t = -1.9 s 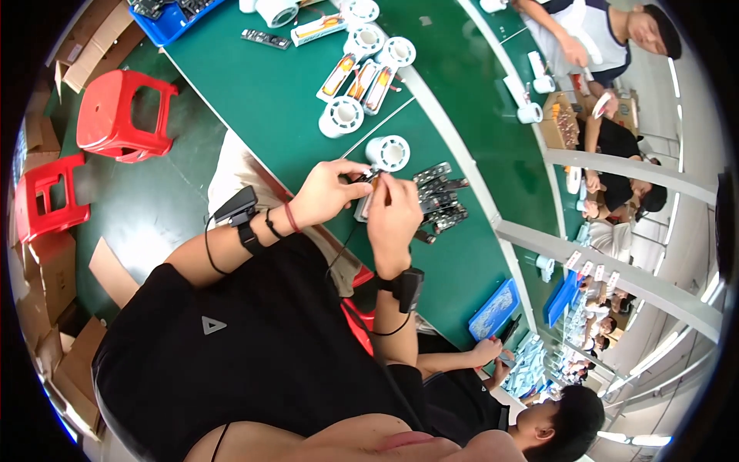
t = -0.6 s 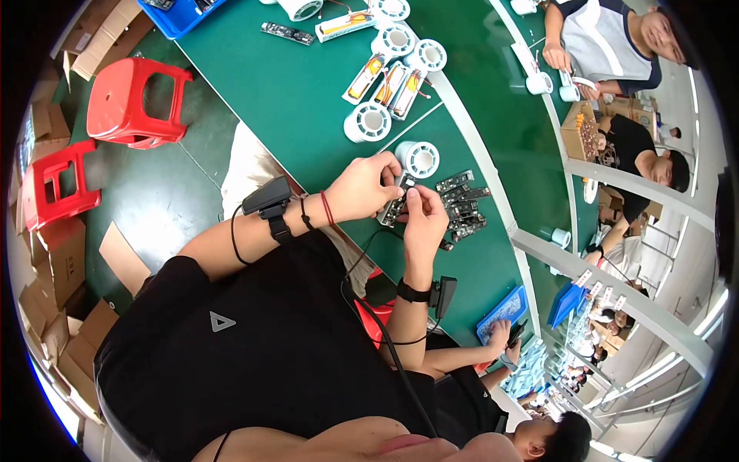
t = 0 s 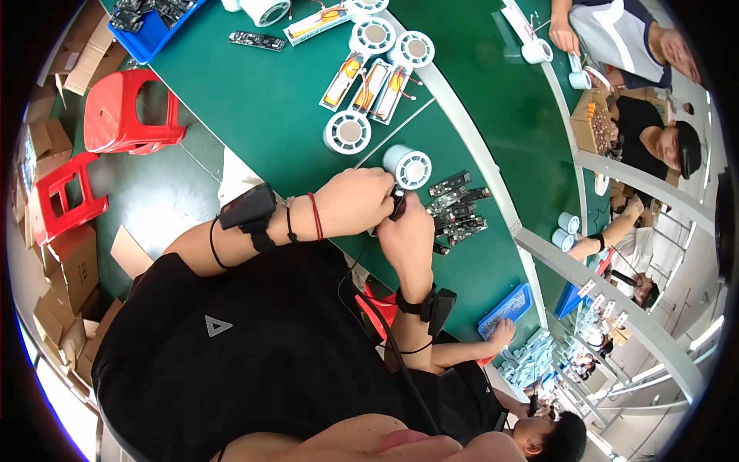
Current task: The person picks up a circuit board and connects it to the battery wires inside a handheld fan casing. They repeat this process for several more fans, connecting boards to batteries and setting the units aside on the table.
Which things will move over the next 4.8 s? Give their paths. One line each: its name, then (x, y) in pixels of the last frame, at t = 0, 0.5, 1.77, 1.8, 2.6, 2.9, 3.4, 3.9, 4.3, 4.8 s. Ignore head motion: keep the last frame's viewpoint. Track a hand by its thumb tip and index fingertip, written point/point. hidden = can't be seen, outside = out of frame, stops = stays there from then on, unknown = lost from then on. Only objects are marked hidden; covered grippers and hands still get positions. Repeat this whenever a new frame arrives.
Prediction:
light blue handheld fan casing: (403, 177) (510, 117) (481, 65) (481, 65) (481, 65) (481, 65) (481, 65) hidden hidden hidden
black circuit board: (396, 204) (504, 131) (472, 78) (472, 78) (472, 78) (472, 78) (472, 78) hidden hidden hidden
light blue handheld fan casing: (401, 74) (381, 91) (412, 166) stops
left hand: (381, 211)/(374, 203) (406, 68)/(422, 59) (375, 176)/(384, 160) (376, 176)/(384, 161) (375, 184)/(385, 167) (376, 181)/(382, 160) (382, 184)/(397, 158) (382, 187)/(400, 164) (378, 188)/(395, 164) (374, 189)/(395, 166)
right hand: (376, 210)/(396, 198) (491, 130)/(504, 137) (383, 178)/(387, 171) (382, 177)/(387, 171) (389, 176)/(393, 167) (394, 190)/(403, 181) (416, 181)/(420, 172) (404, 181)/(404, 173) (397, 196)/(400, 181) (398, 177)/(404, 168)

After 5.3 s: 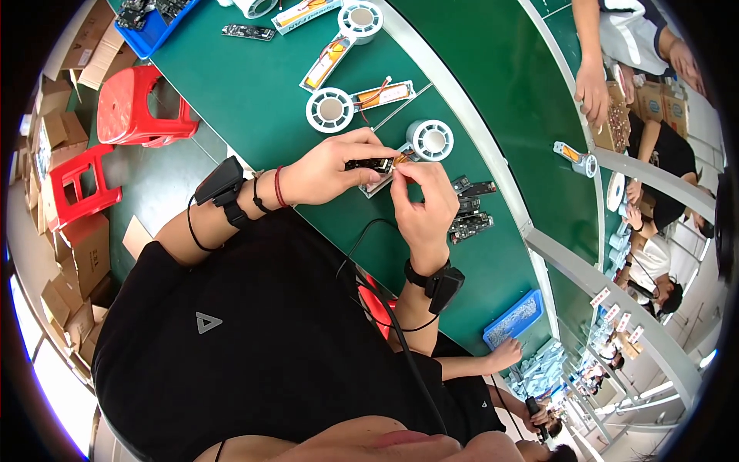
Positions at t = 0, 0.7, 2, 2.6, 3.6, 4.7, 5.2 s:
black circuit board: (371, 165) (390, 169) (394, 175) (388, 170) (394, 166) (405, 168) (414, 176)
left hand: (372, 181)/(397, 157) (377, 174)/(406, 156) (381, 178)/(415, 166) (373, 164)/(405, 160) (403, 175)/(406, 171) (404, 159)/(404, 163) (414, 172)/(404, 167)
right hand: (398, 170)/(402, 165) (400, 179)/(419, 166) (404, 176)/(421, 166) (394, 173)/(406, 167) (411, 171)/(416, 160) (419, 166)/(430, 157) (426, 156)/(429, 150)

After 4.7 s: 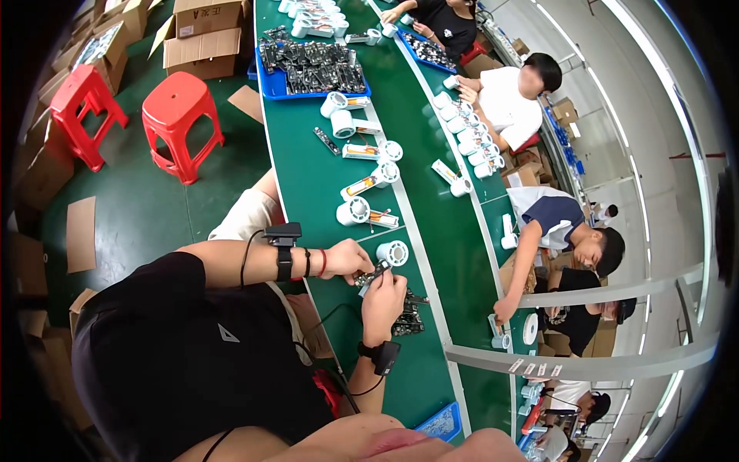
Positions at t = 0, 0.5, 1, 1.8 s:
light blue handheld fan casing: (385, 263) (385, 266) (385, 261) (447, 253)
left hand: (372, 269)/(369, 273) (377, 278)/(369, 276) (357, 285)/(371, 265) (334, 272)/(338, 262)
right hand: (380, 276)/(387, 274) (384, 274)/(386, 273) (374, 275)/(373, 283) (436, 258)/(443, 267)

